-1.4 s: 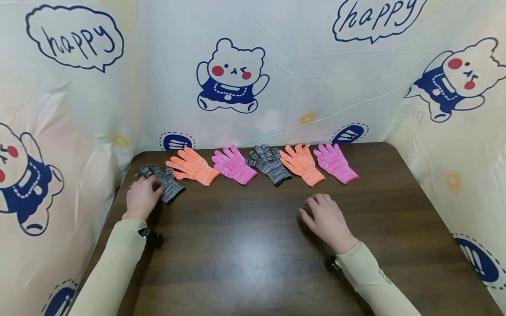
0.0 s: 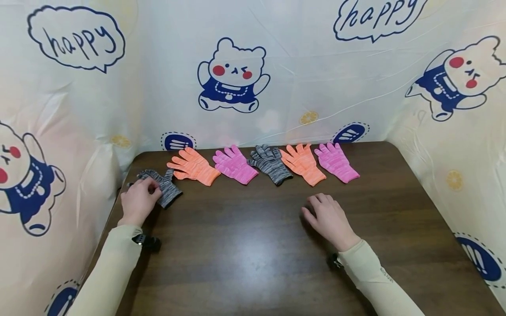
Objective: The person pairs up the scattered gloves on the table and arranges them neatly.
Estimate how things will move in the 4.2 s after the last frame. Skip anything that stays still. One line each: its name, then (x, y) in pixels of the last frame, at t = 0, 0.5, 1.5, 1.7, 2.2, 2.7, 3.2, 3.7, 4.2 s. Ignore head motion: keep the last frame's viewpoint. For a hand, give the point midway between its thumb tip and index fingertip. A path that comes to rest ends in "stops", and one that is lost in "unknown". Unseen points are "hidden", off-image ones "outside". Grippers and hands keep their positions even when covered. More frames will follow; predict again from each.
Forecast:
gray knit glove: (161, 187) (159, 188) (197, 190) (208, 194) (232, 209) (246, 223) (258, 228) (262, 227) (260, 224)
left hand: (150, 189) (145, 189) (184, 193) (195, 198) (221, 213) (235, 226) (248, 230) (251, 232) (253, 232)

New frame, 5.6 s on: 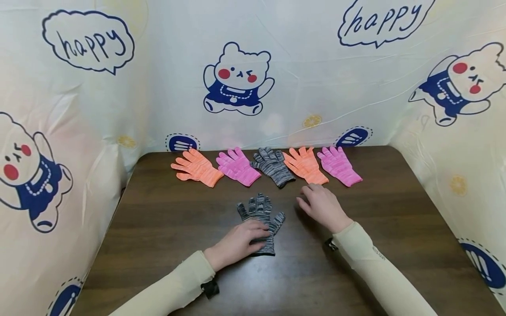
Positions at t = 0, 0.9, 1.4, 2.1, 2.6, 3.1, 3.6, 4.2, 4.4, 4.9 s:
gray knit glove: (274, 166) (274, 166) (271, 165) (270, 165) (267, 165) (266, 163) (267, 162) (276, 164) (281, 166) (289, 180)
right hand: (292, 198) (272, 174) (269, 170) (269, 172) (268, 167) (267, 165) (268, 165) (276, 166) (280, 169) (291, 184)

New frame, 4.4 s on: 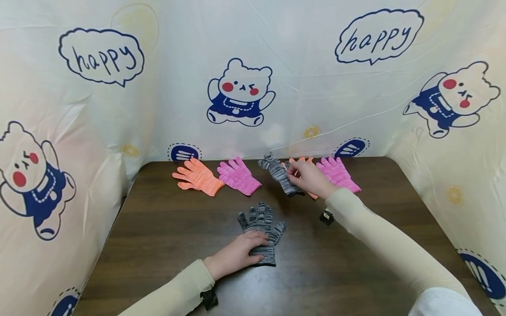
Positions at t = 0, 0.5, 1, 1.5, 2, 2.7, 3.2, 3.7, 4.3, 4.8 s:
gray knit glove: (281, 174) (290, 188) (299, 212) (304, 230) stops
right hand: (281, 178) (291, 192) (300, 214) (305, 235) (304, 238) (297, 233) (299, 235) (298, 236) (299, 236) (300, 230)

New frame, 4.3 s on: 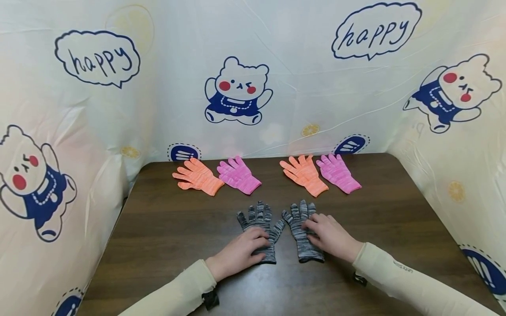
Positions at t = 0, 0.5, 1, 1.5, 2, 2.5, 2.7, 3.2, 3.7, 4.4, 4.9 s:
left hand: (261, 252) (266, 252) (280, 258) (292, 256) (294, 257) (294, 259) (293, 260) (294, 260) (295, 257) (296, 256) (291, 255)
right hand: (299, 234) (300, 228) (304, 211) (301, 204) (299, 205) (299, 206) (298, 206) (299, 206) (301, 204) (304, 200) (299, 197)

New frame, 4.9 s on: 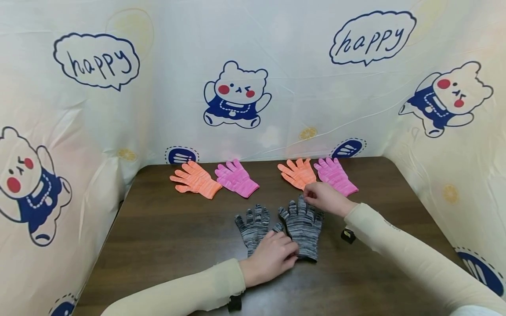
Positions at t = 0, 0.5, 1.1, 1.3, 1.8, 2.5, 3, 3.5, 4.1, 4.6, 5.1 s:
gray knit glove: (303, 228) (298, 227) (293, 228) (292, 228) (286, 229) (274, 232) (267, 233) (262, 233) stops
left hand: (289, 257) (283, 259) (279, 260) (276, 261) (269, 261) (257, 264) (249, 265) (244, 266) stops
right hand: (298, 200) (294, 200) (289, 199) (287, 199) (281, 201) (269, 202) (262, 203) (257, 204) stops

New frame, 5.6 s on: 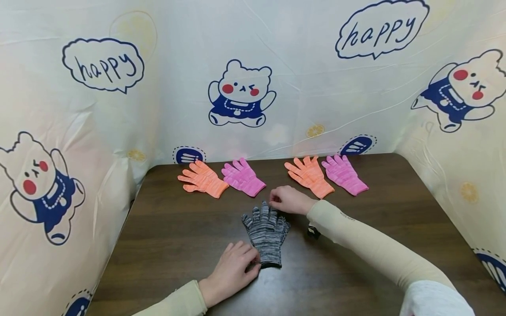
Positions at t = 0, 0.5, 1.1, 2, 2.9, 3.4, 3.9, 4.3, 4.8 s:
left hand: (251, 266) (258, 262) (263, 259) stops
right hand: (263, 205) (266, 206) (275, 213) (282, 223) stops

